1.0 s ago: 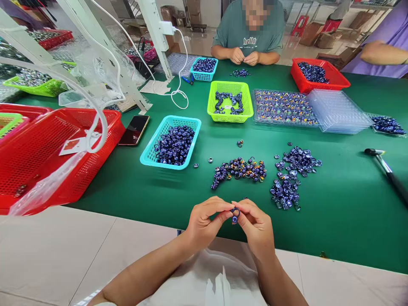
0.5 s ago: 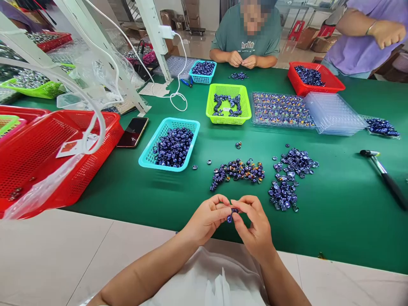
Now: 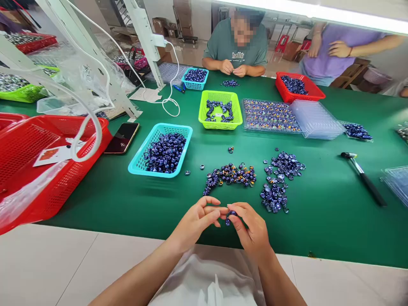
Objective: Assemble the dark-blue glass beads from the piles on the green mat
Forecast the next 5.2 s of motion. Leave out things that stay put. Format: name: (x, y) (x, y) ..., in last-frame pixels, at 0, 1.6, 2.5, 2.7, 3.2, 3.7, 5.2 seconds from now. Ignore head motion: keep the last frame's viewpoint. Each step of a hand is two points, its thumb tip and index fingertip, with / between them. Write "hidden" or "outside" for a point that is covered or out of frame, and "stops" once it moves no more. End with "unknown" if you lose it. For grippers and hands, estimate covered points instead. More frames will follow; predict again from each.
dark-blue bead assembly: (231, 217) (224, 217) (197, 199) (191, 196) hidden hidden hidden
left hand: (224, 213)/(222, 206) (228, 227)/(226, 203) (198, 191)/(197, 200) (192, 187)/(193, 196) (159, 155)/(155, 148) (215, 203)/(218, 189) (208, 185)/(213, 179)
right hand: (233, 217)/(226, 210) (225, 222)/(221, 214) (228, 218)/(224, 199) (227, 221)/(221, 207) (247, 203)/(242, 197) (231, 207)/(224, 195) (238, 201)/(233, 199)

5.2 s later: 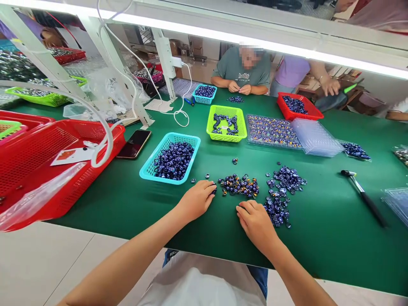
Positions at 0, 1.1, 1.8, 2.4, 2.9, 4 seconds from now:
pile of blue and gold beads: (239, 185) (234, 186) (234, 199) stops
left hand: (212, 194)/(217, 189) (214, 190)/(220, 187) (223, 214)/(228, 199) (212, 185)/(216, 182) (229, 205)/(225, 205) (233, 228)/(234, 227)
right hand: (241, 212)/(235, 210) (224, 188)/(223, 178) (252, 189)/(247, 182) (240, 214)/(232, 206) (240, 229)/(236, 221) (233, 236)/(230, 238)

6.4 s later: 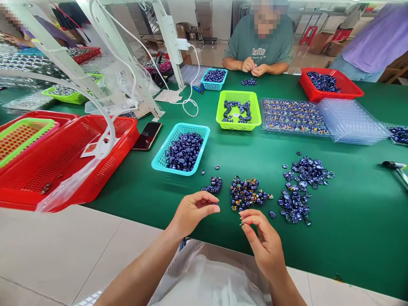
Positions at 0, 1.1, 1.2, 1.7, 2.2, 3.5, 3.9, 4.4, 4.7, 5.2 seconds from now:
dark-blue bead assembly with gold core: (242, 222) (246, 216) (245, 218) (244, 219) (242, 222) (238, 221) (242, 221) (237, 223) (240, 218) (252, 222)
left hand: (220, 207)/(217, 203) (245, 220)/(247, 212) (245, 222)/(248, 214) (244, 222)/(250, 214) (243, 224)/(251, 216) (236, 219)/(240, 217) (242, 220)/(248, 214) (242, 217)/(244, 216) (241, 211)/(244, 211) (242, 216)/(246, 212)
right hand: (246, 228)/(242, 227) (255, 220)/(251, 222) (252, 219)/(248, 222) (249, 220)/(247, 223) (246, 219)/(246, 223) (245, 226)/(240, 222) (247, 223)/(243, 224) (249, 223)/(246, 221) (243, 228)/(233, 232) (253, 225)/(249, 218)

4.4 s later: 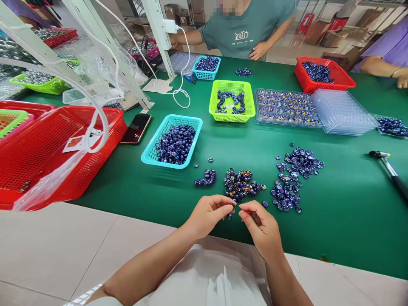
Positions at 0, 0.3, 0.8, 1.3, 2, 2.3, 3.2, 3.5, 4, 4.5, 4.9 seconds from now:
dark-blue bead assembly with gold core: (230, 213) (233, 208) (245, 212) (238, 220) (237, 215) (237, 215) (235, 214) (232, 213) (231, 211) (235, 215) (232, 217)
right hand: (242, 213)/(239, 211) (236, 218)/(226, 222) (246, 215)/(242, 208) (246, 223)/(240, 219) (246, 219)/(240, 213) (245, 218)/(240, 213) (242, 216)/(238, 213) (240, 222)/(231, 219) (241, 219)/(229, 218) (245, 221)/(239, 217) (241, 221)/(236, 218)

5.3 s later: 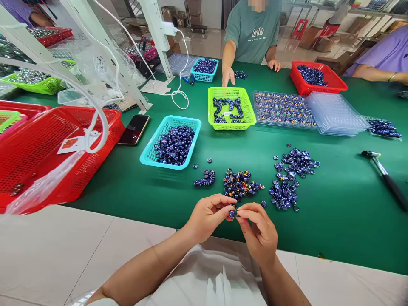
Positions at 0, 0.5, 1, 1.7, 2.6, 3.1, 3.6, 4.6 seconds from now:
dark-blue bead assembly with gold core: (233, 213) (235, 215) (234, 214) (235, 216) (234, 216) (230, 204) (232, 205) (233, 211)
dark-blue bead cap: (263, 204) (263, 204) (263, 204) (263, 204) (263, 204) (263, 202) (247, 209) (237, 206)
left hand: (238, 208)/(238, 205) (236, 208)/(237, 205) (234, 212)/(239, 209) (234, 214)/(240, 212) (231, 215)/(238, 213) (233, 203)/(235, 197) (234, 203)/(235, 199) (236, 207)/(236, 201)
right hand: (242, 219)/(238, 215) (244, 217)/(241, 214) (242, 216)/(239, 212) (242, 216)/(239, 214) (238, 214)/(235, 216) (265, 205)/(261, 202) (249, 210)/(250, 210) (242, 212)/(240, 205)

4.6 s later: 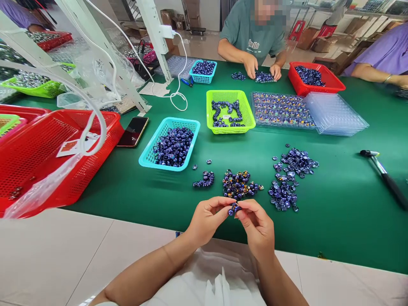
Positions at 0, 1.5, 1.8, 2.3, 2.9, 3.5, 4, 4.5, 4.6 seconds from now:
dark-blue bead assembly with gold core: (232, 212) (236, 219) (236, 219) (237, 221) (232, 221) (233, 223) (237, 227) (232, 224) (232, 225)
dark-blue bead cap: (236, 207) (236, 212) (235, 212) (237, 215) (234, 215) (235, 214) (241, 220) stops
left hand: (235, 208)/(235, 202) (231, 216)/(242, 208) (231, 216)/(241, 209) (231, 220)/(244, 211) (228, 217)/(241, 212) (234, 214)/(230, 206) (234, 214)/(226, 213) (236, 215)/(230, 219) (235, 216)/(230, 220)
right hand: (241, 213)/(239, 206) (236, 213)/(233, 208) (238, 216)/(237, 211) (240, 216)/(238, 214) (236, 216)/(232, 211) (236, 219)/(230, 206) (240, 223)/(234, 218) (237, 223)/(231, 212) (237, 222)/(232, 211)

